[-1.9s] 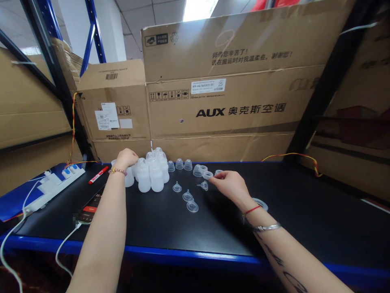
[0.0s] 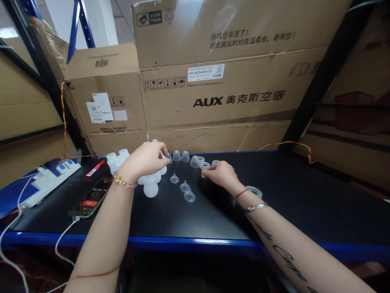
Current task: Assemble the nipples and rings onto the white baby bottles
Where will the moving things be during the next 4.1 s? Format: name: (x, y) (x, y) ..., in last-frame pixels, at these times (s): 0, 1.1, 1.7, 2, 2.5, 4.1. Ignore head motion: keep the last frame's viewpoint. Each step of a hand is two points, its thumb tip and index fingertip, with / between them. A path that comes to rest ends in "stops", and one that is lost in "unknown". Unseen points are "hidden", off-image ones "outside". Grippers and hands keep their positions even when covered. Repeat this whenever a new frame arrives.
clear silicone nipple: hidden (198, 177) (189, 168) (189, 168) (189, 163) (184, 162)
translucent screw ring: (205, 166) hidden (201, 165) (202, 165) (197, 162) hidden
left hand: (166, 161)/(166, 159) (198, 177)/(198, 172) (188, 168)/(190, 167) (188, 169)/(190, 168) (189, 164)/(191, 162) (187, 163)/(186, 162)
right hand: (204, 172)/(207, 176) (196, 166)/(203, 166) (195, 168)/(202, 164) (200, 166)/(203, 168) (194, 158)/(197, 161) unknown

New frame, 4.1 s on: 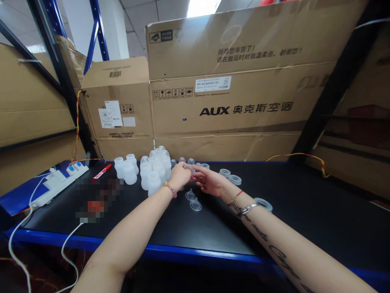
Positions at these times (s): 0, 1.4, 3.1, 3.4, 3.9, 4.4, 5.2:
clear silicone nipple: (190, 169) (195, 176) (195, 175) hidden hidden hidden (192, 170)
left hand: (193, 170)/(192, 169) (195, 173)/(200, 173) (190, 173)/(193, 173) (194, 173)/(196, 172) (189, 168)/(192, 168) (192, 172)/(193, 175) (191, 172)/(194, 171)

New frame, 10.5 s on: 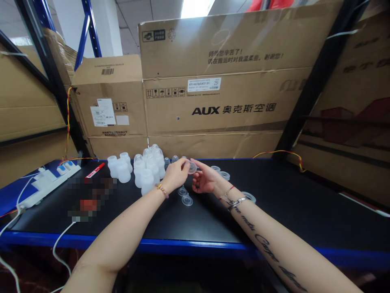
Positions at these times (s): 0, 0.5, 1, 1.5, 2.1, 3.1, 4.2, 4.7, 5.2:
white baby bottle: (147, 181) (147, 181) (147, 181) (147, 181) (162, 188) (183, 175) (181, 175) (182, 174) (175, 176)
left hand: (187, 165)/(190, 164) (187, 165)/(190, 167) (189, 165)/(190, 168) (165, 159)/(157, 152) (168, 186)/(161, 179) (190, 178)/(189, 173) (191, 179)/(185, 172) (191, 177)/(184, 163) (190, 164)/(190, 168)

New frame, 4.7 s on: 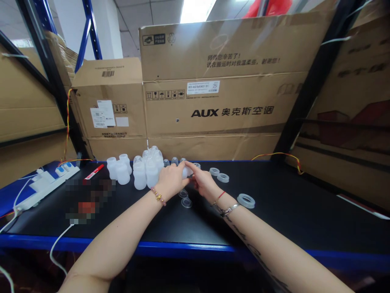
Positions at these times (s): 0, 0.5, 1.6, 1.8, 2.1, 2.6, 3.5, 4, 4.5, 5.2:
white baby bottle: (182, 176) (175, 177) (178, 179) (179, 179) (180, 176) (184, 170) (184, 171) (181, 170) (180, 171) (174, 161)
translucent screw ring: (190, 171) (185, 165) (186, 170) (186, 170) (188, 168) (192, 166) (193, 165) hidden hidden (176, 150)
left hand: (190, 179)/(184, 164) (189, 166)/(190, 170) (188, 183)/(180, 158) (190, 184)/(181, 169) (194, 180)/(185, 172) (184, 177)/(186, 159) (191, 175)/(187, 162) (188, 173)/(184, 162) (187, 161)/(190, 168) (180, 156)/(174, 158)
right hand: (185, 161)/(190, 170) (188, 157)/(189, 168) (182, 163)/(191, 169) (183, 162)/(190, 169) (184, 161)/(189, 168) (189, 159)/(196, 167) (190, 155)/(197, 163) unknown

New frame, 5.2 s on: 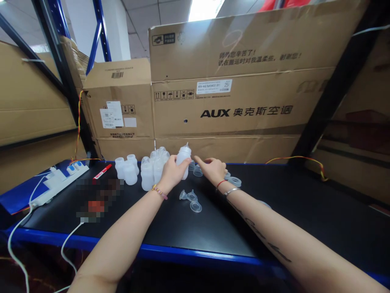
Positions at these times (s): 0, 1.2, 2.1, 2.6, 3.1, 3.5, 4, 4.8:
white baby bottle: (183, 163) (187, 170) (188, 176) (188, 177) (190, 180) (188, 170) (131, 178) (134, 179)
clear silicone nipple: (187, 146) (197, 161) hidden hidden hidden (187, 143) hidden hidden
translucent screw ring: (185, 151) (194, 164) (197, 169) (195, 168) (196, 169) (188, 151) (127, 168) (131, 169)
clear dome bottle cap: (198, 170) (203, 159) (199, 167) (197, 167) (198, 167) (187, 145) (126, 162) (130, 166)
left hand: (189, 158)/(183, 160) (195, 170)/(188, 170) (198, 174)/(193, 174) (201, 174)/(197, 173) (201, 176)/(197, 176) (198, 164)/(190, 158) (138, 176)/(127, 166) (138, 187)/(125, 168)
right hand: (196, 155)/(203, 162) (204, 152)/(209, 156) (195, 157)/(198, 162) (197, 158)/(199, 164) (195, 158)/(199, 164) (216, 149)/(212, 164) (241, 176)/(241, 180) (240, 186)/(248, 182)

